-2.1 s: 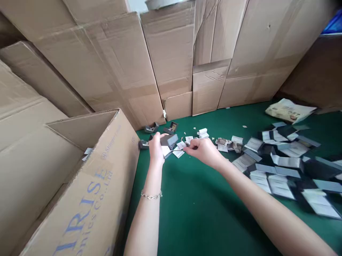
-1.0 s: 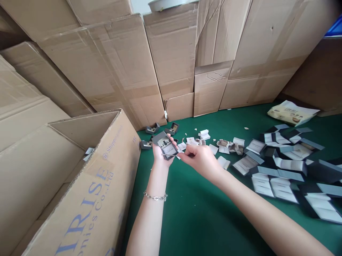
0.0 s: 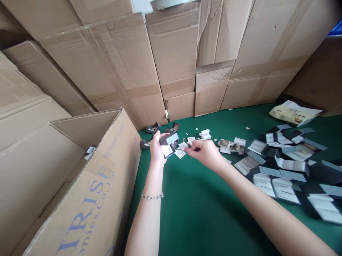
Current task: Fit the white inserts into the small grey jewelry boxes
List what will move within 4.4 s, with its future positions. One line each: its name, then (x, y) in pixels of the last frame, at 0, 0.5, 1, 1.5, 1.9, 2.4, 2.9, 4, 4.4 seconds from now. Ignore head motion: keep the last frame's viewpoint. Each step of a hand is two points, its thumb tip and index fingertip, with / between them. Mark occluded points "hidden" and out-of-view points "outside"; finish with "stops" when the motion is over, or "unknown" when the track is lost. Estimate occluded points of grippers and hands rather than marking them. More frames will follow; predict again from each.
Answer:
small grey hinged jewelry box with white insert: (169, 144) (167, 143) (172, 145) (168, 143) (174, 147) (172, 145) (167, 143) (177, 147) (177, 149)
thin metal pry tool with black handle: (189, 149) (181, 148) (189, 149) (183, 149) (190, 148) (189, 149) (187, 149) (194, 146) (191, 149)
left hand: (159, 131)/(168, 135) (153, 136)/(162, 134) (163, 132)/(171, 135) (156, 134)/(164, 135) (166, 134)/(173, 137) (165, 134)/(173, 136) (156, 135)/(165, 135) (170, 134)/(177, 137) (173, 135)/(181, 140)
right hand: (187, 150)/(196, 155) (186, 151)/(191, 158) (188, 150)/(198, 154) (182, 148)/(191, 156) (188, 147)/(199, 152) (193, 147)/(199, 155) (186, 147)/(195, 155) (192, 145)/(202, 151) (188, 148)/(198, 154)

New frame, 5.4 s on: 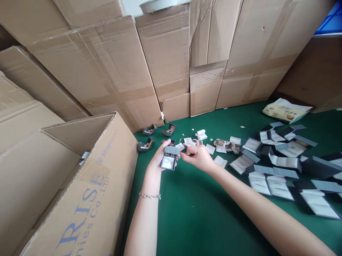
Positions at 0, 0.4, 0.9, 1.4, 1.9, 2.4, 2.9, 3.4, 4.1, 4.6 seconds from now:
small grey hinged jewelry box with white insert: (170, 157) (170, 159) (169, 156) (167, 158) (171, 157) (172, 160) (174, 157) (181, 142) (175, 140) (175, 142)
thin metal pry tool with black handle: (185, 155) (186, 154) (179, 156) (186, 154) (185, 157) (192, 154) (193, 151) (196, 145) (192, 146) (190, 147)
left hand: (170, 140)/(178, 149) (172, 141)/(180, 151) (168, 139)/(178, 149) (167, 139)/(175, 151) (172, 140)/(179, 152) (174, 143)/(178, 154) (171, 139)/(180, 149) (171, 143)/(172, 139) (164, 137)/(166, 133) (168, 141)/(168, 138)
right hand: (182, 153)/(190, 159) (183, 154)/(192, 159) (183, 154)/(190, 160) (183, 155)/(193, 159) (189, 155)/(198, 159) (190, 157)/(195, 158) (186, 154)/(195, 155) (189, 146)/(198, 149) (183, 146)/(192, 151) (190, 148)/(196, 151)

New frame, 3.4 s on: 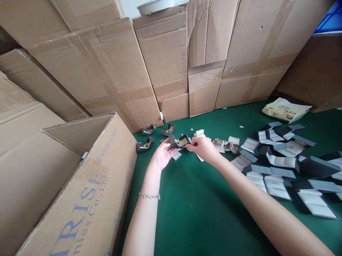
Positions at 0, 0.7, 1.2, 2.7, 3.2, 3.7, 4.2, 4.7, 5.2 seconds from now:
small grey hinged jewelry box with white insert: (179, 142) (173, 140) (173, 142) (170, 144) (170, 143) (169, 143) (169, 141) (170, 147) (171, 148)
thin metal pry tool with black handle: (194, 145) (190, 146) (187, 147) (179, 156) (179, 157) (176, 158) (181, 155) (184, 153) (185, 153)
left hand: (169, 143)/(170, 139) (162, 137)/(164, 133) (166, 141)/(167, 138) (162, 143)/(163, 140) (161, 142)/(163, 139) (154, 136)/(159, 141) (160, 141)/(165, 140) (157, 136)/(172, 142) (160, 139)/(172, 144)
right hand: (187, 146)/(196, 149) (181, 146)/(190, 151) (187, 148)/(194, 151) (178, 156)/(183, 160) (180, 156)/(184, 160) (181, 155)/(182, 161) (183, 153)/(185, 159) (183, 154)/(189, 157) (182, 153)/(189, 157)

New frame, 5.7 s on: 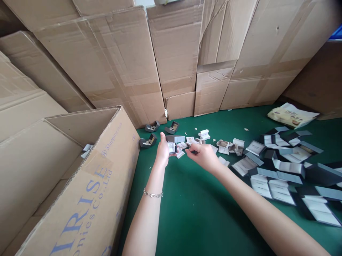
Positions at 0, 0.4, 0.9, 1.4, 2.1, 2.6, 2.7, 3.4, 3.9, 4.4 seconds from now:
small grey hinged jewelry box with white insert: (174, 144) (174, 144) (178, 147) (175, 145) (180, 148) (177, 148) (177, 148) (176, 148) (172, 145) (174, 146)
left hand: (162, 133)/(176, 140) (162, 134)/(178, 140) (170, 136)/(182, 146) (166, 136)/(178, 140) (174, 139)/(184, 146) (170, 138)/(179, 145) (170, 139)/(178, 145) (171, 141)/(179, 146) (164, 138)/(173, 141) (168, 139)/(177, 140)

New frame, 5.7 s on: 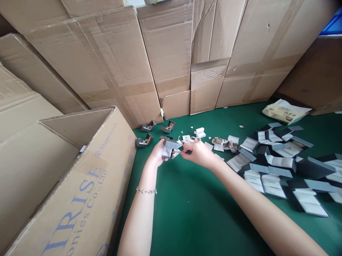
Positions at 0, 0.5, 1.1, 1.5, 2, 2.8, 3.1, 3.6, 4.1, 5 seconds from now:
small grey hinged jewelry box with white insert: (170, 148) (170, 147) (166, 142) (168, 145) (170, 149) (172, 148) (172, 149) (165, 146) (169, 148) (167, 146)
left hand: (166, 140)/(176, 146) (166, 140)/(173, 142) (159, 137)/(169, 138) (163, 137)/(174, 140) (168, 141)/(177, 147) (169, 141)/(175, 147) (169, 142)/(177, 148) (162, 141)/(171, 144) (167, 141)/(177, 147) (164, 140)/(172, 143)

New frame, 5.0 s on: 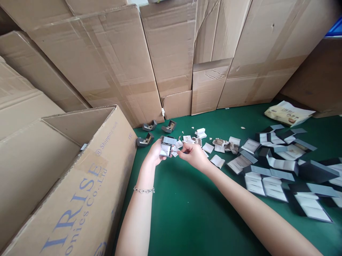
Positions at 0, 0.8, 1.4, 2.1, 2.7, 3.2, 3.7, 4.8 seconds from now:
small grey hinged jewelry box with white insert: (168, 146) (172, 146) (171, 145) (172, 145) (171, 154) (167, 156) (166, 150) (169, 140)
thin metal pry tool with black handle: (181, 151) (181, 152) (182, 150) (182, 149) (188, 154) (183, 157) (180, 157) (183, 149)
left hand: (165, 140)/(173, 144) (168, 141)/(175, 143) (166, 139)/(175, 141) (168, 138)/(177, 142) (171, 144)/(177, 155) (169, 147)/(173, 160) (162, 140)/(171, 146) (160, 132)/(170, 135)
right hand: (179, 152)/(185, 155) (179, 152)/(188, 155) (179, 151)/(188, 154) (180, 150)/(188, 154) (182, 156)/(186, 158) (176, 160)/(183, 162) (179, 154)/(187, 159) (180, 150)/(187, 153)

